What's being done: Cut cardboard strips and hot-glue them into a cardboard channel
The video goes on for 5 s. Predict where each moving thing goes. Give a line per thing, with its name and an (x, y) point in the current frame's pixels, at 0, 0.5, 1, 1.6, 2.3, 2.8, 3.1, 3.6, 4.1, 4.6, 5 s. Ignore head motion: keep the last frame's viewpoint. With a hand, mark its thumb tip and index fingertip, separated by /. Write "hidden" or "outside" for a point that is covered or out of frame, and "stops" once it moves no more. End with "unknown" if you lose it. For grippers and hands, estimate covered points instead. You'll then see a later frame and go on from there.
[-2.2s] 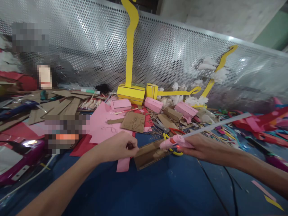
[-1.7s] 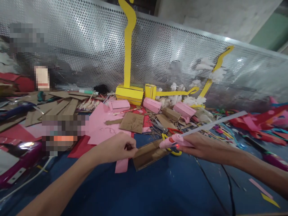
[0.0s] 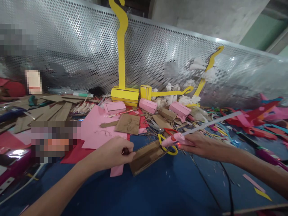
pink hot glue gun: (176, 139) (205, 125) (224, 134) (220, 138) stops
brown cardboard channel: (147, 157) (147, 156) (147, 157) (147, 157) (144, 152) (146, 152) (146, 152) (145, 152) (145, 152) (147, 153) (155, 147)
left hand: (131, 154)/(124, 157) (131, 153)/(123, 157) (130, 152)/(122, 156) (130, 152)/(122, 157) (132, 147)/(129, 153) (134, 148)/(132, 154) (135, 148)/(132, 156) (135, 149)/(131, 157) (135, 148)/(131, 157) (139, 145)/(138, 151) (140, 147)/(139, 136)
right hand: (180, 147)/(178, 145) (205, 131)/(212, 137) (225, 140)/(223, 146) (232, 152)/(232, 149) (157, 155)/(155, 155) (157, 154)/(155, 156) (157, 153)/(155, 155) (157, 153)/(155, 155) (157, 152)/(155, 155) (159, 152)/(155, 153) (169, 152)/(160, 150)

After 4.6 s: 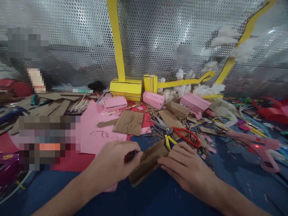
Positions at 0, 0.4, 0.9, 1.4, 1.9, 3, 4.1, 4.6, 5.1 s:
brown cardboard channel: (148, 163) (158, 158) (162, 163) (163, 162) (162, 163) (164, 176) (163, 169) (157, 156) (158, 159)
left hand: (138, 152)/(137, 160) (137, 158)/(138, 141) (145, 187)/(146, 164) (139, 184)/(147, 160) (141, 181)/(149, 152) (151, 202)/(161, 168) (148, 188)/(154, 159) (151, 166)/(154, 158) (150, 164)/(157, 153)
right hand: (164, 164)/(159, 163) (179, 168)/(165, 163) (177, 176)/(171, 182) (179, 169)/(168, 178) (178, 178)/(182, 191) (167, 195)/(160, 164) (169, 194)/(161, 162) (166, 161)/(158, 146) (169, 160)/(156, 148)

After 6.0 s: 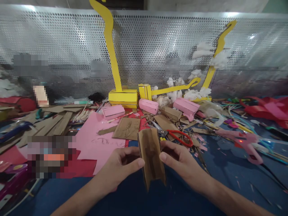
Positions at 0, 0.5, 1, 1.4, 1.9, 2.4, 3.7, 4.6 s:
brown cardboard channel: (152, 157) (152, 156) (152, 156) (153, 151) (151, 154) (151, 154) (153, 154) (149, 150)
left hand: (146, 161)/(150, 154) (147, 170)/(151, 161) (148, 169)/(151, 161) (150, 169)/(150, 151) (148, 174)/(147, 142) (144, 172)/(147, 142) (131, 149)/(131, 134) (149, 146)/(139, 158)
right hand: (159, 154)/(151, 148) (160, 152)/(152, 145) (159, 153)/(152, 145) (159, 150)/(149, 144) (156, 155)/(151, 154) (155, 157)/(153, 158) (171, 156)/(172, 160) (168, 195)/(165, 192)

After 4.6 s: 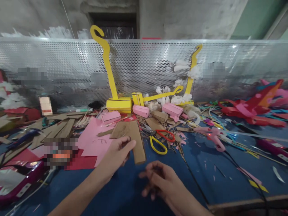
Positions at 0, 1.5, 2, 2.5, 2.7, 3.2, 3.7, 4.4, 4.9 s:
pink hot glue gun: (211, 133) (210, 127) (199, 124) (180, 127) (159, 132) (157, 144) stops
brown cardboard channel: (136, 142) (133, 151) (132, 152) (131, 144) (128, 139) (129, 142) (130, 143) stops
left hand: (136, 139)/(129, 149) (134, 146)/(128, 153) (133, 147)/(126, 154) (131, 141)/(125, 149) (128, 137)/(122, 146) (128, 140)/(124, 148) (130, 141)/(127, 148) stops
right hand: (146, 169)/(148, 172) (210, 134)/(219, 139) (198, 129)/(207, 135) (180, 135)/(180, 144) (161, 140)/(160, 148) (159, 152)/(154, 158) (156, 156)/(149, 157) (158, 156)/(150, 155) (158, 155)/(150, 152)

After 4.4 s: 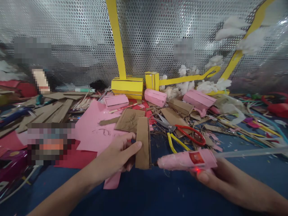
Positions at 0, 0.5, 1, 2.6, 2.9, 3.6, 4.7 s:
pink hot glue gun: (192, 161) (193, 160) (192, 163) hidden (187, 153) hidden (185, 152)
left hand: (144, 142)/(137, 151) (145, 142)/(138, 150) (145, 143)/(138, 150) (145, 144)/(141, 151) (145, 143)/(142, 151) stops
right hand: (194, 176)/(174, 167) (193, 174)/(174, 161) (194, 178)/(180, 173) unknown

